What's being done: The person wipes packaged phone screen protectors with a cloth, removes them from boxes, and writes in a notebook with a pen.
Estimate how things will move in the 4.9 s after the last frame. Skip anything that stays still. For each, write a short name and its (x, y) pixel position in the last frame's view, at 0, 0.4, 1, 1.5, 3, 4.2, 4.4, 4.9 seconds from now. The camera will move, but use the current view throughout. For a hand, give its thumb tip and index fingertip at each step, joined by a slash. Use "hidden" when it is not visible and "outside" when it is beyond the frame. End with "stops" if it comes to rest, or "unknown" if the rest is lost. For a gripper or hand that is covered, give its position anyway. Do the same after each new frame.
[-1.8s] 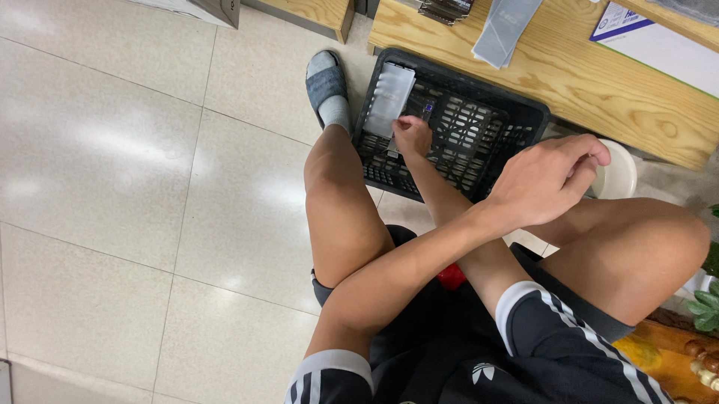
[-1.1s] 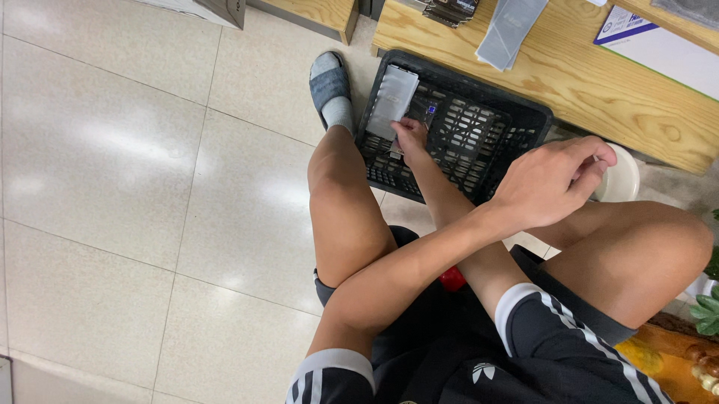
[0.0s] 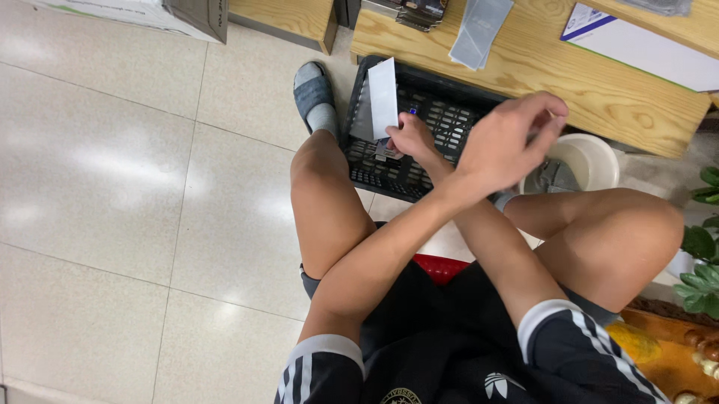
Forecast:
white protective sleeve: (383, 99) (481, 48) (505, 93) (511, 97) (512, 121) (513, 51) (514, 51) (519, 53)
black Pro-Flexi screen protector: hidden hidden hidden (539, 17) (707, 86) (544, 96) (544, 97) (549, 98)
left hand: (558, 123)/(566, 116) (506, 38)/outside (519, 61)/(513, 54) (529, 76)/(521, 67) (516, 99)/(519, 98) (528, 62)/(513, 85) (529, 64)/(508, 88) (533, 68)/(514, 90)
right hand: (388, 131)/(391, 136) (477, 115)/(477, 116) (478, 172)/(505, 147) (504, 150)/(530, 128) outside (597, 84)/(506, 85) (595, 85)/(510, 86) (599, 88)/(517, 82)

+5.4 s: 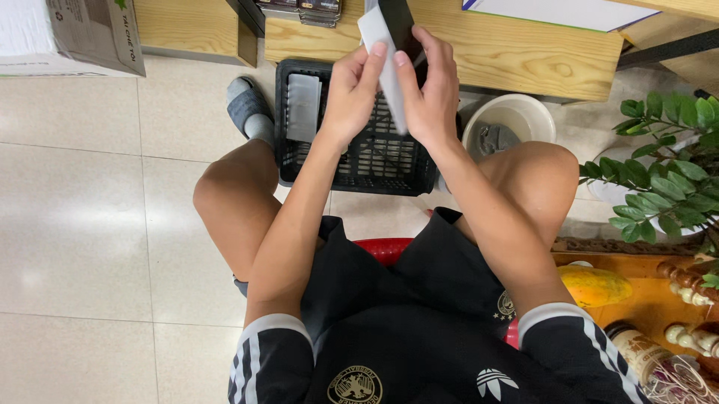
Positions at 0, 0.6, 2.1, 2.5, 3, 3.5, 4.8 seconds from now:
white protective sleeve: (384, 70) (362, 82) (397, 73) (409, 101) (415, 117) (407, 117) (381, 45)
black Pro-Flexi screen protector: (402, 39) (385, 55) (495, 27) (479, 34) (460, 37) (437, 51) hidden
left hand: (379, 47)/(380, 77) (362, 37)/(370, 32) (401, 68)/(387, 91) (417, 93)/(389, 109) (423, 99)/(419, 112) (419, 95)/(424, 102) (431, 115)/(440, 102)
right hand: (406, 56)/(417, 31) (418, 54)/(413, 26) (535, 12)/outside (525, 11)/(472, 4) (507, 46)/(449, 11) (522, 17)/(449, 25) (395, 69)/(394, 67)

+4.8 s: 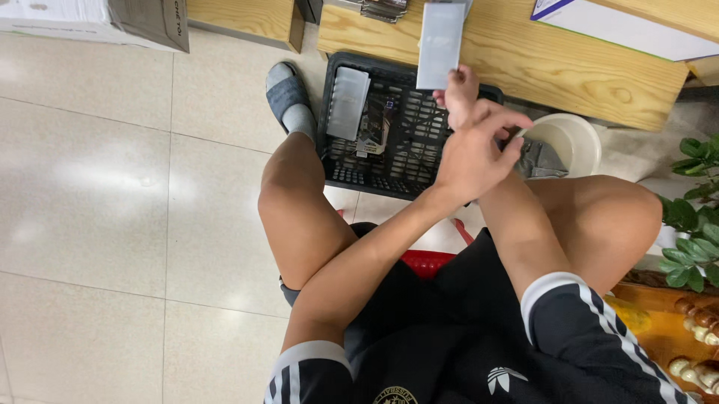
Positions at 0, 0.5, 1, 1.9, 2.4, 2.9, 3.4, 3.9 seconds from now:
white protective sleeve: (440, 46) (438, 25) stops
white protective sleeve: (348, 103) (348, 103) (342, 102) (382, 85) (476, 90) (490, 90) (525, 143) (529, 162)
black Pro-Flexi screen protector: hidden hidden hidden hidden hidden (465, 2) (547, 75) (570, 100)
left hand: (512, 139)/(526, 128) (527, 148)/(537, 143) (520, 141)/(527, 136) (512, 95)/(514, 82) (482, 54)/(476, 48) (498, 70)/(497, 64) (517, 138)/(515, 126) (516, 160)/(514, 154)
right hand: (451, 73)/(449, 70) (407, 105)/(399, 104) (346, 125)/(358, 121) (389, 106)/(401, 114) (474, 132)/(475, 123) (456, 150)/(490, 136) (571, 60)/(563, 66) (610, 55)/(598, 62)

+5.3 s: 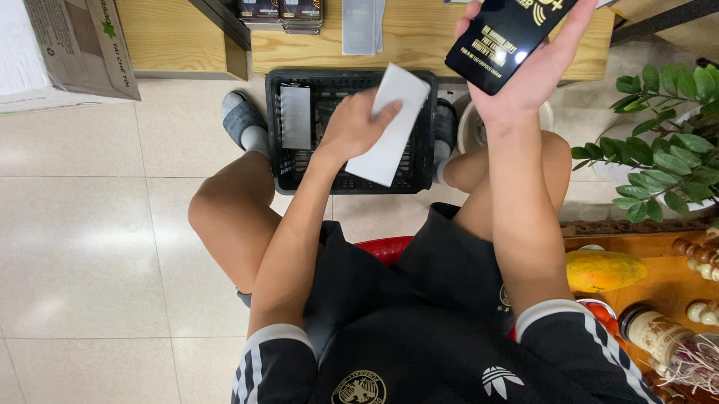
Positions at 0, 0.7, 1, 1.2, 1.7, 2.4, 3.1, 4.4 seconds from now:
white protective sleeve: (389, 125) (324, 37) (321, 40) (322, 34) (320, 25) (323, 19) (354, 63) (327, 36)
black Pro-Flexi screen protector: (512, 28) (373, 63) (368, 65) (369, 62) (368, 54) (369, 50) (373, 36) (361, 40)
left hand: (395, 102)/(385, 104) (337, 40)/(346, 61) (333, 37)/(339, 63) (332, 38)/(342, 61) (333, 37)/(340, 63) (336, 37)/(346, 61) (357, 49)/(372, 59) (341, 42)/(350, 35)
right hand: (583, 1)/outside (408, 48)/(349, 58) (406, 53)/(338, 72) (404, 53)/(344, 67) (401, 57)/(352, 62) (403, 54)/(357, 69) (367, 87)/(407, 30) (393, 65)/(391, 40)

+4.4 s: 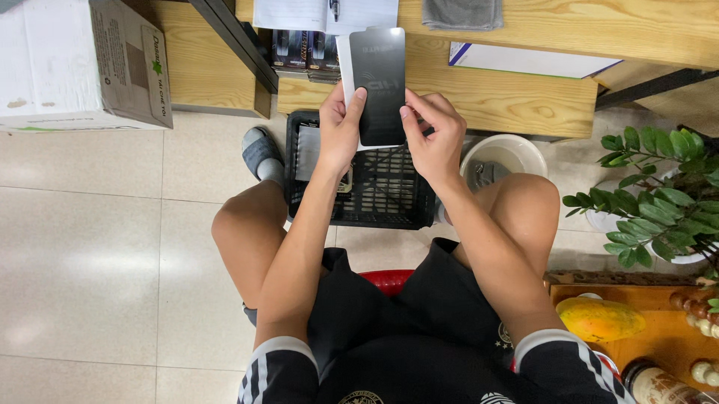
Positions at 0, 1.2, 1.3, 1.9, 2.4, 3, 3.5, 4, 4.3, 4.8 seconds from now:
white protective sleeve: (349, 83) (399, 140) (399, 143) (407, 161) (409, 167) (383, 127) (366, 123) (381, 67) stops
black Pro-Flexi screen protector: (379, 88) (481, 68) (464, 73) (465, 82) (458, 101) hidden hidden hidden hidden hidden
left hand: (361, 89)/(369, 84) (407, 129)/(396, 145) (409, 133)/(396, 149) (420, 143)/(415, 156) (423, 148)/(423, 158) (378, 100)/(383, 105) (335, 92)/(323, 77) (403, 124)/(404, 117) (406, 130)/(410, 123) (402, 132)/(407, 131)
right hand: (404, 109)/(403, 89) (519, 65)/(460, 45) (500, 69)/(439, 56) (486, 97)/(442, 61) (511, 71)/(481, 51) (411, 105)/(401, 84) (377, 140)/(376, 145) (368, 142)/(368, 143) (343, 164)/(344, 163) (316, 172)/(328, 171)

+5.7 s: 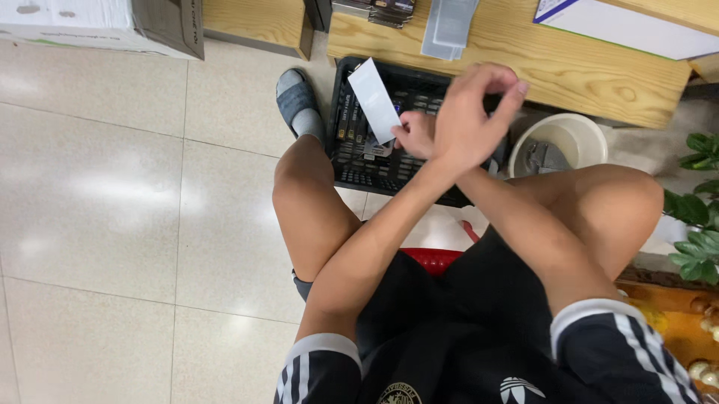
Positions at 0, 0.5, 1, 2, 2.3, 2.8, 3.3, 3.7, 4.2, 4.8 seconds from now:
white protective sleeve: (375, 101) (459, 95) (472, 96) (523, 98) (530, 119) (498, 89) (538, 88) (536, 89) (534, 87) (488, 89)
black Pro-Flexi screen protector: hidden (437, 30) (464, 26) (586, 59) (646, 61) (577, 61) (569, 66) (567, 64) (575, 68) (518, 75)
left hand: (521, 86)/(513, 87) (495, 68)/(420, 40) (498, 78)/(446, 53) (509, 124)/(513, 51) (528, 149)/(525, 68) (476, 68)/(487, 61) (520, 93)/(529, 62) (520, 101)/(526, 65) (521, 99)/(531, 58) (485, 69)/(488, 51)
right hand: (393, 129)/(397, 137) (456, 154)/(473, 154) (459, 153)/(474, 148) (570, 96)/(582, 29) (649, 101)/(628, 17) (633, 55)/(551, 40) (616, 56)/(541, 50) (611, 63)/(538, 53) (621, 66)/(563, 54) (558, 70)/(539, 95)

